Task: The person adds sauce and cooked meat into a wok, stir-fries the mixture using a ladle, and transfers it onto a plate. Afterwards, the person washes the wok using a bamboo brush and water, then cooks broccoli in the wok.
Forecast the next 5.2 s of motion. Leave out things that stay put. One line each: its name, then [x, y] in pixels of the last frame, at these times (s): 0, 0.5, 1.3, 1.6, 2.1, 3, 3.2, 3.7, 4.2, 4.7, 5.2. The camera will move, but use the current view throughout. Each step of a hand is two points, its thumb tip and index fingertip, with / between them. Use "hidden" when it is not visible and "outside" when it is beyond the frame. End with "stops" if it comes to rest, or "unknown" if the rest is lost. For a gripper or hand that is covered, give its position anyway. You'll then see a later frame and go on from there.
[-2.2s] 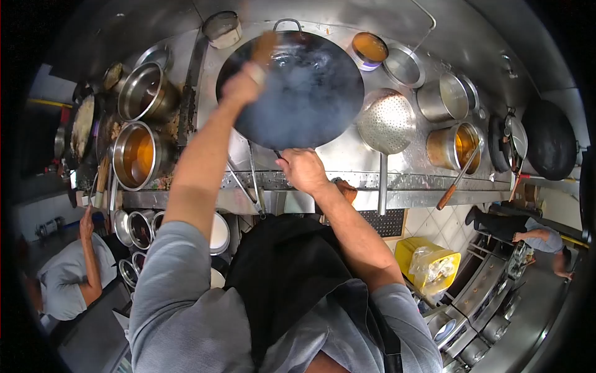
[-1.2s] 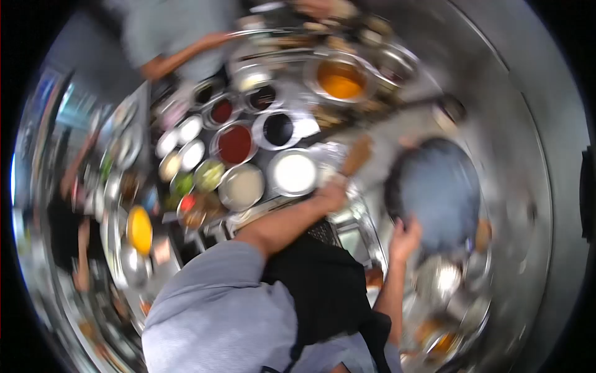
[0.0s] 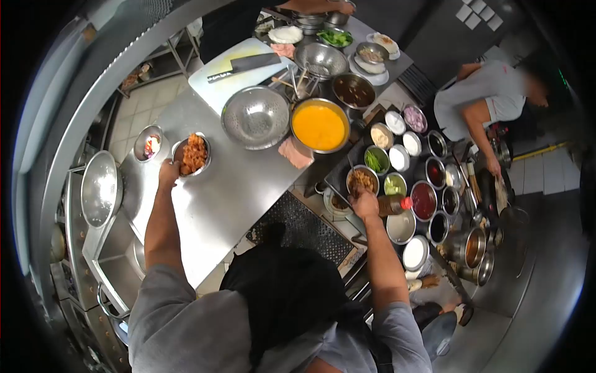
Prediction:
small steel meat bowl: [191, 156] [186, 150] [333, 203] [385, 283] outside outside outside outside outside [423, 339] [447, 282]
fried meat pieces: [193, 154] [188, 150] [329, 207] [383, 280] outside outside outside outside outside [414, 338] [432, 285]
long steel ladle with wooden handle: outside outside outside outside outside outside outside outside [438, 331] [470, 287] [453, 199]
left hand: [177, 162]/[172, 162] [175, 168]/[174, 172] [310, 202]/[306, 202] [358, 259]/[355, 256] outside outside outside outside [422, 321]/[431, 318] [451, 289]/[452, 279] [427, 195]/[432, 190]
right hand: [352, 198]/[356, 190] [344, 193]/[350, 185] [336, 207]/[341, 196] [387, 287]/[388, 286] outside outside outside outside outside [396, 349]/[396, 350] [416, 303]/[416, 303]

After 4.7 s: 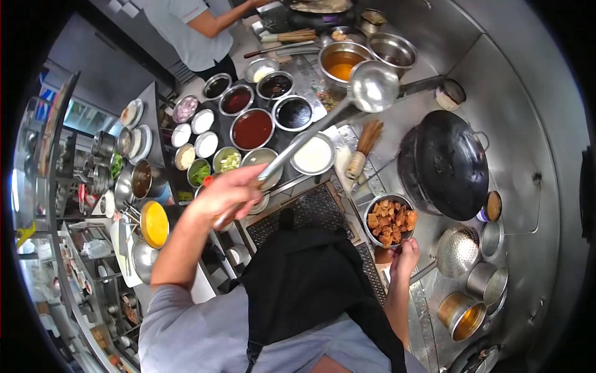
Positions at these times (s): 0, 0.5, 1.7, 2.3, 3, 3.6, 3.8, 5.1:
small steel meat bowl: [389, 221] [320, 180] [278, 128] [442, 166] [504, 173] outside [253, 370] hidden
fried meat pieces: [391, 221] [316, 178] [275, 125] [444, 165] [468, 171] [447, 175] [445, 164] [445, 164]
long steel ladle with wooden handle: [303, 138] [190, 139] [179, 127] [389, 136] [438, 161] [435, 158] [428, 136] [491, 266]
left hand: [258, 198]/[274, 171] [168, 189]/[179, 167] [141, 180]/[160, 167] [337, 165]/[350, 156] [404, 188]/[407, 167] [398, 141]/[417, 138] [381, 135]/[392, 126] [474, 280]/[481, 268]
right hand: [405, 239]/[405, 242] [339, 197]/[338, 199] [293, 138]/[293, 139] [451, 178]/[449, 182] [498, 189]/[499, 191] outside [246, 366]/[248, 362] [344, 357]/[341, 358]

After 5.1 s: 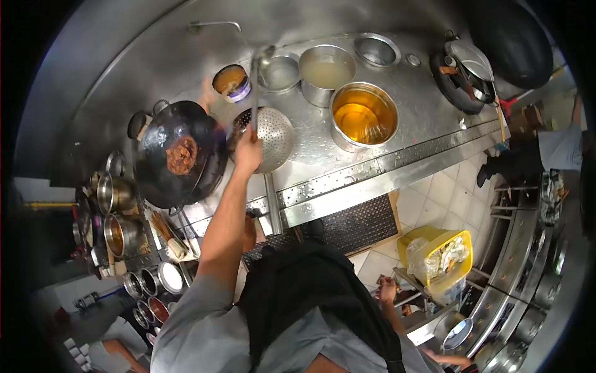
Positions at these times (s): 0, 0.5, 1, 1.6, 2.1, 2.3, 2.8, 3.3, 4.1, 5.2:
long steel ladle with wooden handle: [254, 107] [259, 120] [240, 154] [173, 306] [177, 325] [180, 324] [180, 329] [178, 332] [145, 258] [142, 222]
orange-brown cloth: [250, 233] [250, 233] [250, 233] [250, 233] [250, 233] [250, 233] [250, 233] [250, 233] [247, 230] [193, 219]
steel bowl of white slurry: [170, 277] [170, 277] [170, 277] [170, 277] [165, 285] [162, 289] [156, 296] [151, 305] [127, 300] [127, 300]
left hand: [261, 141]/[253, 126] [272, 139]/[270, 138] [252, 203]/[242, 182] [201, 346]/[184, 333] [204, 348]/[189, 342] [207, 348]/[191, 341] [202, 353]/[194, 344] [196, 355]/[191, 345] [160, 290]/[153, 275] [152, 263]/[143, 245]
right hand: [382, 278]/[384, 278] [382, 278]/[386, 277] [373, 252]/[374, 252] [213, 277]/[216, 278] [179, 280]/[181, 281] [179, 280]/[180, 281] [179, 279]/[181, 281] [179, 279]/[181, 280] [243, 240]/[252, 228] [179, 208]/[181, 215]

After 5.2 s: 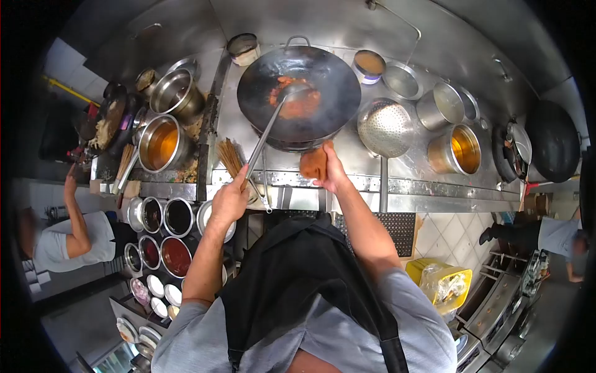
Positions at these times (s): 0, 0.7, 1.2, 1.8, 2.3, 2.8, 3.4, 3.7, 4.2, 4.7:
black wok: [299, 94] [301, 111] [301, 98] [301, 95] [303, 105] [301, 120] [301, 96] [301, 94] [302, 103] [303, 114]
fried meat pieces: [295, 97] [299, 82] [301, 95] [302, 99] [300, 111] [296, 85] [305, 88] [305, 97] [298, 96] [303, 95]
long steel ladle with wooden handle: [265, 135] [261, 143] [255, 146] [261, 127] [250, 152] [259, 156] [269, 130] [264, 128] [249, 166] [248, 176]
orange-brown cloth: [314, 164] [304, 180] [308, 151] [310, 150] [311, 159] [312, 196] [311, 151] [311, 151] [314, 158] [316, 180]
left hand: [246, 191]/[246, 164] [237, 196]/[241, 169] [227, 194]/[230, 168] [244, 175]/[243, 150] [206, 213]/[211, 181] [229, 217]/[230, 188] [254, 175]/[252, 151] [247, 173]/[248, 148] [213, 224]/[214, 192] [214, 238]/[215, 208]
right hand: [325, 145]/[311, 153] [304, 175]/[298, 170] [308, 142]/[302, 144] [310, 142]/[303, 143] [311, 149]/[305, 149] [313, 188]/[305, 183] [311, 141]/[304, 143] [310, 142]/[303, 143] [316, 150]/[310, 150] [318, 171]/[311, 169]

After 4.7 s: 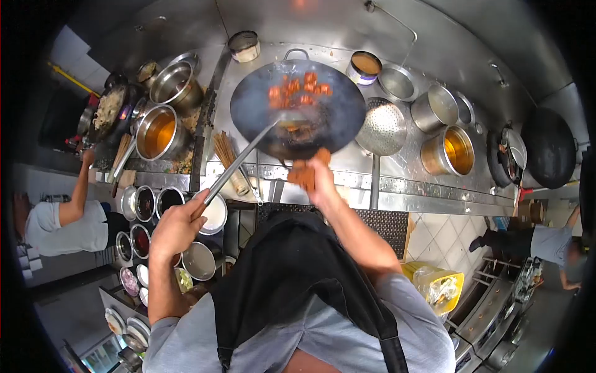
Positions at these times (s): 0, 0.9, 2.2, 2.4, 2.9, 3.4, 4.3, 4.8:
black wok: [298, 109] [299, 121] [297, 109] [296, 102] [304, 108] [301, 114] [300, 114] [301, 127]
fried meat pieces: [299, 91] [295, 75] [299, 97] [295, 96] [316, 98] [335, 98] [280, 83] [307, 110]
long steel ladle with wooden handle: [239, 160] [252, 148] [239, 164] [254, 152] [230, 143] [294, 149] [242, 146] [271, 171]
orange-brown cloth: [306, 171] [307, 197] [307, 171] [303, 158] [315, 170] [317, 181] [320, 179] [321, 206]
left hand: [203, 220]/[206, 190] [228, 210]/[227, 182] [205, 227]/[206, 194] [227, 203]/[229, 175] [195, 205]/[197, 176] [278, 173]/[279, 173] [215, 192]/[226, 176] [239, 214]/[255, 196]
right hand: [309, 162]/[302, 160] [308, 188]/[301, 179] [308, 162]/[300, 159] [302, 150]/[295, 151] [316, 158]/[308, 156] [316, 171]/[310, 167] [320, 170]/[314, 167] [320, 197]/[319, 192]

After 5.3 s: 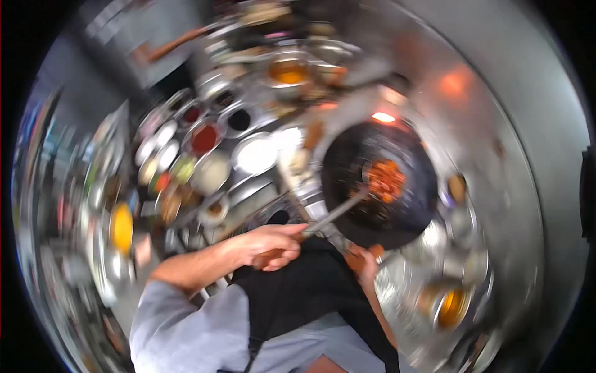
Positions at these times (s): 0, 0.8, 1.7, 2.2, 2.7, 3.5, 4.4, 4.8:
black wok: [379, 185] [381, 203] [362, 228] [366, 226] [407, 222] [414, 230] [383, 191] [362, 179]
fried meat pieces: [385, 180] outside [155, 364] outside outside hidden hidden hidden
long steel ladle with wooden handle: [328, 218] outside [184, 369] outside [387, 305] [446, 328] [355, 205] [204, 197]
orange-brown cloth: [361, 257] [380, 248] [355, 275] [361, 274] [377, 272] [382, 274] [350, 248] [336, 238]
left hand: [297, 248]/[311, 228] outside outside outside outside/[346, 339] [415, 350]/[427, 329] [302, 245]/[322, 216] [176, 245]/[194, 219]
right hand: [363, 250]/[354, 246] [387, 241]/[379, 238] [362, 266]/[352, 264] [366, 264]/[356, 261] [381, 266]/[378, 264] [388, 270]/[388, 267] [359, 241]/[353, 235] [345, 232]/[340, 222]

